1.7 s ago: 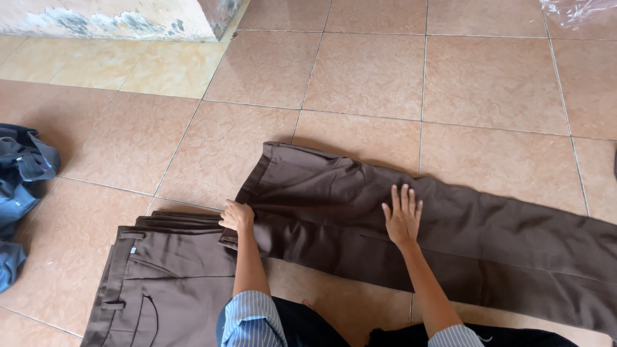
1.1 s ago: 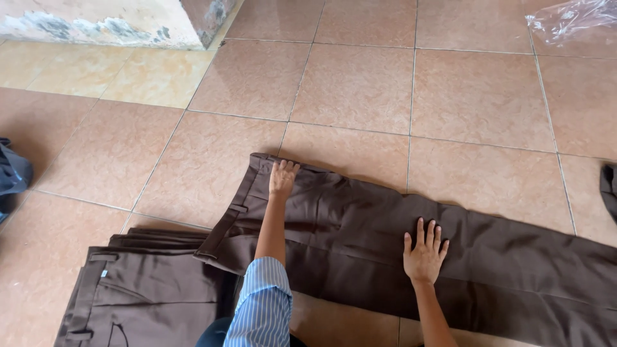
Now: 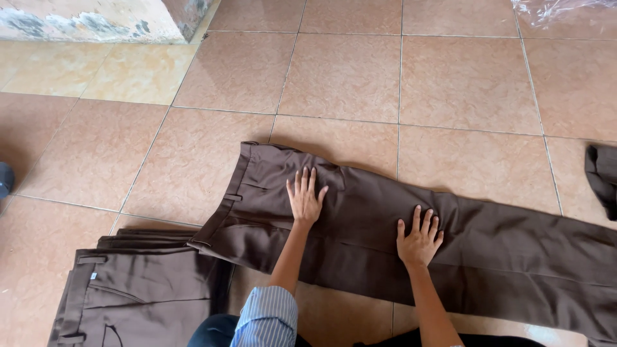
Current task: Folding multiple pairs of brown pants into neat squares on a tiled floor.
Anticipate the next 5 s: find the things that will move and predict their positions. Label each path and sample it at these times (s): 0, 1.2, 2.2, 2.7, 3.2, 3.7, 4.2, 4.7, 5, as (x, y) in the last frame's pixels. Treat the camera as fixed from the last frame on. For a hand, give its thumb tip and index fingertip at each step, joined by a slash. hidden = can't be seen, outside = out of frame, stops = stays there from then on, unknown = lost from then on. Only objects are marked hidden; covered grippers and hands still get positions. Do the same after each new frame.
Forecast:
brown pants: (381, 236) (385, 243) (405, 255) (389, 263) (395, 269) (398, 261) (396, 249) (399, 250) (400, 255)
left hand: (324, 185)/(311, 169) (323, 205)/(302, 184) (249, 219)/(221, 221) (239, 216)/(241, 216) (210, 220)/(220, 220) (213, 229)/(182, 241) (302, 292)/(304, 249) (298, 248)/(290, 234) (215, 240)/(187, 247)
right hand: (400, 220)/(418, 207) (567, 303)/(585, 286) (323, 249)/(326, 230) (249, 230)/(253, 228) (238, 228)/(234, 210) (298, 295)/(296, 268) (346, 283)/(354, 259) (353, 275)/(364, 252) (344, 282)/(347, 260)

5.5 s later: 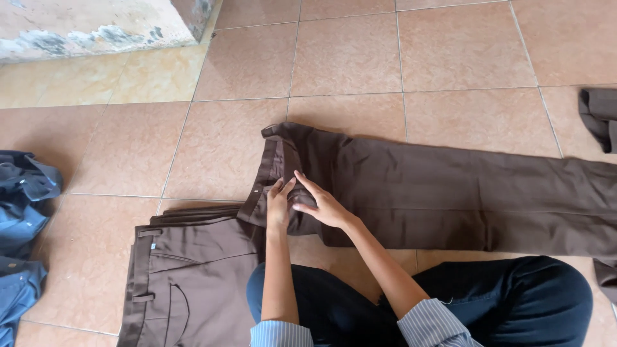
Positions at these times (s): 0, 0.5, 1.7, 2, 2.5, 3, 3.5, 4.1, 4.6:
brown pants: (419, 196) (419, 191) (411, 183) (408, 182) (410, 169) (410, 170) stops
left hand: (291, 177)/(287, 175) (268, 205)/(258, 235) (262, 159)/(249, 160) (256, 160)/(250, 162) (251, 161)/(245, 164) (255, 165)/(245, 166) (255, 167)/(244, 170) (251, 167)/(244, 169) (249, 167)/(241, 170)
right hand: (297, 204)/(298, 171) (319, 151)/(319, 145) (420, 204)/(420, 196) (394, 225)/(396, 217) (418, 189)/(419, 193) (441, 185)/(445, 169) (403, 214)/(416, 198) (384, 209)/(399, 198) (401, 199)/(405, 197)

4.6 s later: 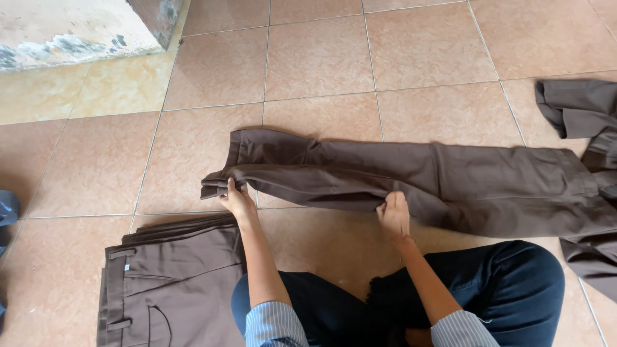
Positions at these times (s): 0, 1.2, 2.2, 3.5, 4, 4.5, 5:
brown pants: (388, 175) (385, 191) (374, 162) (394, 100) (376, 179) (375, 176) (379, 173)
left hand: (228, 179)/(221, 182) (230, 179)/(219, 180) (220, 177)/(216, 175) (197, 138)/(189, 133) (225, 223)/(222, 228) (349, 217)/(329, 206) (350, 219)/(330, 209)
right hand: (384, 202)/(387, 199) (361, 217)/(372, 199) (496, 161)/(482, 151) outside/(615, 81) (508, 210)/(487, 197) (498, 208)/(483, 192) (508, 176)/(500, 183)

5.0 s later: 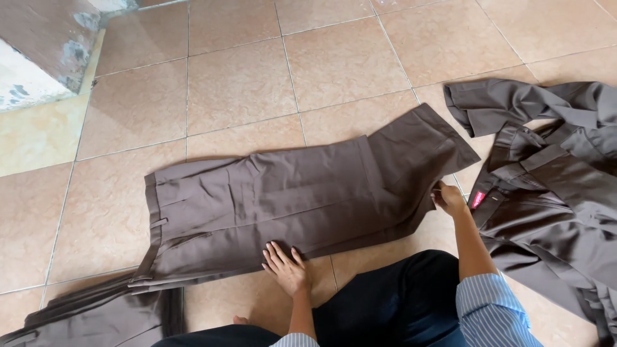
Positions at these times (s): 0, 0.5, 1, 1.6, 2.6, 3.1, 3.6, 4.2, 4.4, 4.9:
brown pants: (318, 198) (319, 200) (320, 199) (322, 197) (322, 202) (321, 204) (325, 203) (326, 207) (325, 206) (319, 205)
left hand: (293, 250)/(272, 243) (294, 248)/(273, 241) (294, 248)/(273, 241) (294, 247)/(272, 239) (293, 248)/(272, 240) (293, 250)/(273, 241) (292, 255)/(273, 241) (258, 266)/(249, 265) (209, 269)/(197, 277) (169, 267)/(167, 273)
right hand: (438, 182)/(433, 189) (486, 176)/(483, 172) (474, 181)/(482, 180) (472, 151)/(469, 164) (510, 187)/(517, 184) (517, 192)/(537, 175) (418, 210)/(415, 188) (450, 225)/(445, 206) (465, 217)/(461, 208) (480, 214)/(475, 203)

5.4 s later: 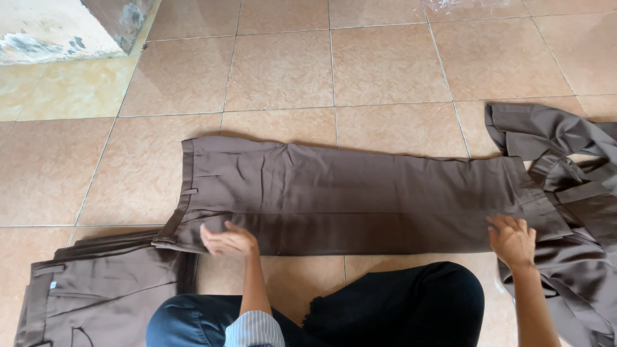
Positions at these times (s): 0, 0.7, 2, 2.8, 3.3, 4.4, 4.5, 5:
left hand: (227, 224)/(205, 227) (302, 197)/(288, 178) (301, 186)/(285, 164) (248, 170)/(235, 154) (211, 216)/(203, 200) (278, 224)/(269, 196) (294, 226)/(286, 198) (291, 234)/(282, 208)
right hand: (492, 231)/(492, 219) (478, 190)/(487, 175) (320, 189)/(319, 173) (324, 186)/(322, 171) (324, 187)/(322, 172) (314, 193)/(313, 176) (307, 203)/(304, 186) (364, 206)/(365, 189)

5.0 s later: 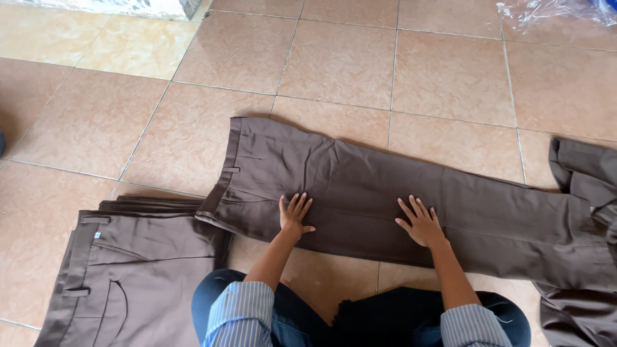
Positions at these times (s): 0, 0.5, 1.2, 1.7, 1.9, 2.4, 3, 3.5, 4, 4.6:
brown pants: (388, 207) (389, 208) (386, 210) (381, 210) (383, 210) (386, 209) (387, 208) (379, 203) (361, 198) (350, 192)
left hand: (315, 229)/(311, 201) (352, 243)/(338, 221) (351, 245)/(337, 223) (350, 244)/(335, 224) (350, 243)/(334, 223) (350, 242)/(334, 223) (349, 241)/(332, 222) (351, 240)/(335, 221) (350, 199)/(347, 200) (359, 181)/(349, 176)
right hand: (397, 218)/(400, 201) (447, 244)/(443, 225) (468, 235)/(473, 213) (597, 267)/(614, 268) (587, 272)/(601, 273) outside (527, 198)/(526, 181) (439, 189)/(435, 176) (389, 208)/(383, 192) (393, 204)/(388, 195)

